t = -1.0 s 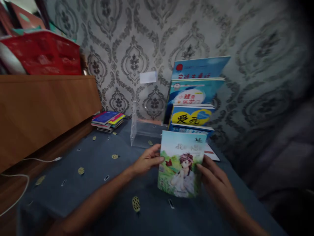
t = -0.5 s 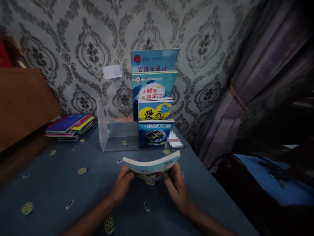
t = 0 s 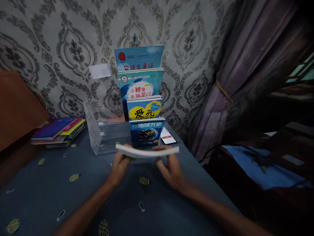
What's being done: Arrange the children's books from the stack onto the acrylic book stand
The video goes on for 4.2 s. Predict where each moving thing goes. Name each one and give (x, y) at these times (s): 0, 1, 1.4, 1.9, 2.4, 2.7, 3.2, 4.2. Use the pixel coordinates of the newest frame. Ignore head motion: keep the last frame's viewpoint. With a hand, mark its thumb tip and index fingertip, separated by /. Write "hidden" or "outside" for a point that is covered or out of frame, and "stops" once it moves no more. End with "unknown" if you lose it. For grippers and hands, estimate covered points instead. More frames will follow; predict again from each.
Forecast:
light green book with a girl on the cover: (146, 153) (144, 133) stops
left hand: (131, 155)/(133, 155) (133, 135)/(131, 130) (132, 136)/(130, 130) (130, 137)/(130, 130) (130, 135)/(131, 128) (129, 135)/(131, 130) stops
right hand: (158, 156)/(155, 150) (155, 133)/(156, 131) (157, 133)/(156, 124) (157, 132)/(155, 127) stops

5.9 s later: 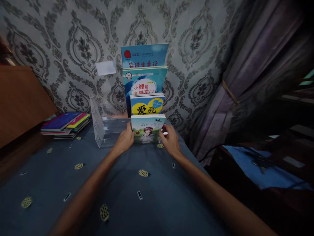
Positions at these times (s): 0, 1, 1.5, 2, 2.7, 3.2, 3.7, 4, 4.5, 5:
thin blue booklet with white lettering: (61, 121) (57, 119) (58, 120) (90, 175) (117, 187) (133, 195) (133, 176) (136, 171) (136, 171) (139, 171)
left hand: (133, 132)/(133, 122) (62, 131)/(60, 120) (54, 133)/(62, 131) (96, 154)/(97, 159) (109, 180)/(108, 167) (125, 184)/(123, 168) (126, 159)/(123, 160) (130, 159)/(130, 156) (125, 168)/(125, 159) (123, 167)/(125, 159)
right hand: (160, 132)/(159, 126) (154, 154)/(154, 148) (155, 154)/(154, 150) (152, 155)/(152, 150) (149, 160)/(144, 156) (146, 166)/(139, 163) (142, 174)/(135, 171) (141, 179)/(135, 168) (140, 178)/(134, 167) (145, 176)/(143, 160)

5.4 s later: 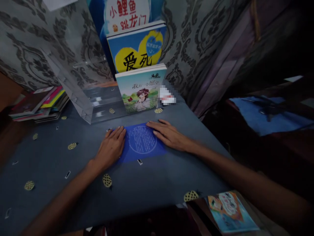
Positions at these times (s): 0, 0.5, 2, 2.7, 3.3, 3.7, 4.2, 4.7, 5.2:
thin blue booklet with white lettering: (140, 142) (137, 140) (135, 143) (135, 143) (138, 153) (142, 160) (142, 161) (144, 141) (137, 143)
left hand: (124, 139)/(126, 130) (147, 151)/(165, 147) (106, 180)/(118, 166) (106, 180)/(118, 166) (119, 172)/(127, 158) (123, 173)/(133, 161) (126, 171)/(135, 161) (113, 157)/(120, 161) (117, 142)/(117, 137)
right hand: (153, 133)/(144, 126) (154, 130)/(145, 124) (127, 169)/(116, 159) (130, 140)/(126, 127) (149, 162)/(145, 139) (161, 192)/(151, 158) (163, 194)/(151, 160) (166, 139)/(159, 125) (142, 137)/(146, 138)

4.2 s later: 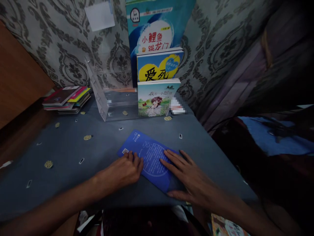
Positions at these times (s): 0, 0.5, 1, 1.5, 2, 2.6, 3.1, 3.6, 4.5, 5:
thin blue booklet with white lettering: (150, 159) (156, 139) (147, 143) stops
left hand: (135, 166)/(142, 159) (130, 146)/(134, 152) (129, 139)/(129, 134) (132, 139)/(134, 130) (133, 138)/(134, 129) (141, 146)/(146, 137) (157, 171)/(168, 166) (139, 147)/(143, 134) (133, 138)/(136, 127) (132, 132)/(132, 126)
right hand: (167, 193)/(159, 160) (176, 140)/(170, 129) (152, 138)/(155, 140) (130, 144)/(127, 128) (144, 140)/(144, 125) (148, 135)/(146, 125) (149, 135)/(146, 125) (147, 138)/(145, 126) (140, 177)/(131, 158) (148, 147)/(148, 132)

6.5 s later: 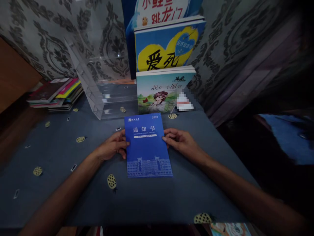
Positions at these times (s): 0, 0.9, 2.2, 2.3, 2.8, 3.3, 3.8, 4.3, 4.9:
thin blue booklet with white lettering: (147, 144) (155, 135) (158, 95) (157, 98) (157, 95) (156, 96) (158, 95) stops
left hand: (133, 144)/(135, 135) (142, 137)/(142, 125) (139, 95)/(142, 91) (138, 97)/(140, 97) (138, 98)/(137, 93) (140, 98)/(137, 95) (138, 99)/(136, 95) (137, 101)/(136, 94) (136, 101)/(136, 93)
right hand: (160, 138)/(159, 137) (170, 130)/(169, 129) (179, 90)/(174, 94) (178, 93)/(173, 97) (175, 97)/(174, 98) (177, 95)/(178, 88) (177, 93)/(175, 86) stops

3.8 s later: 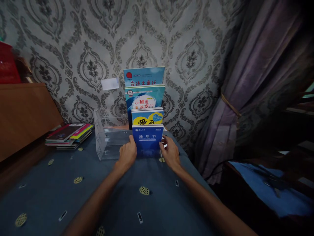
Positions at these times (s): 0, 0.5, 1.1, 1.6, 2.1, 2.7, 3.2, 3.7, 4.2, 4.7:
left hand: (134, 144)/(133, 141) (133, 145)/(133, 140) (132, 145)/(132, 139) (134, 145)/(132, 139) (133, 147)/(132, 140) (134, 147)/(132, 140) (135, 152)/(130, 134) (137, 152)/(131, 134) stops
right hand: (160, 142)/(159, 136) (161, 141)/(158, 136) (161, 142)/(158, 136) (161, 142)/(158, 136) (161, 144)/(159, 139) (161, 145)/(159, 139) (160, 146)/(158, 140) (160, 146)/(159, 140) (161, 146)/(159, 140) (161, 147)/(159, 144)

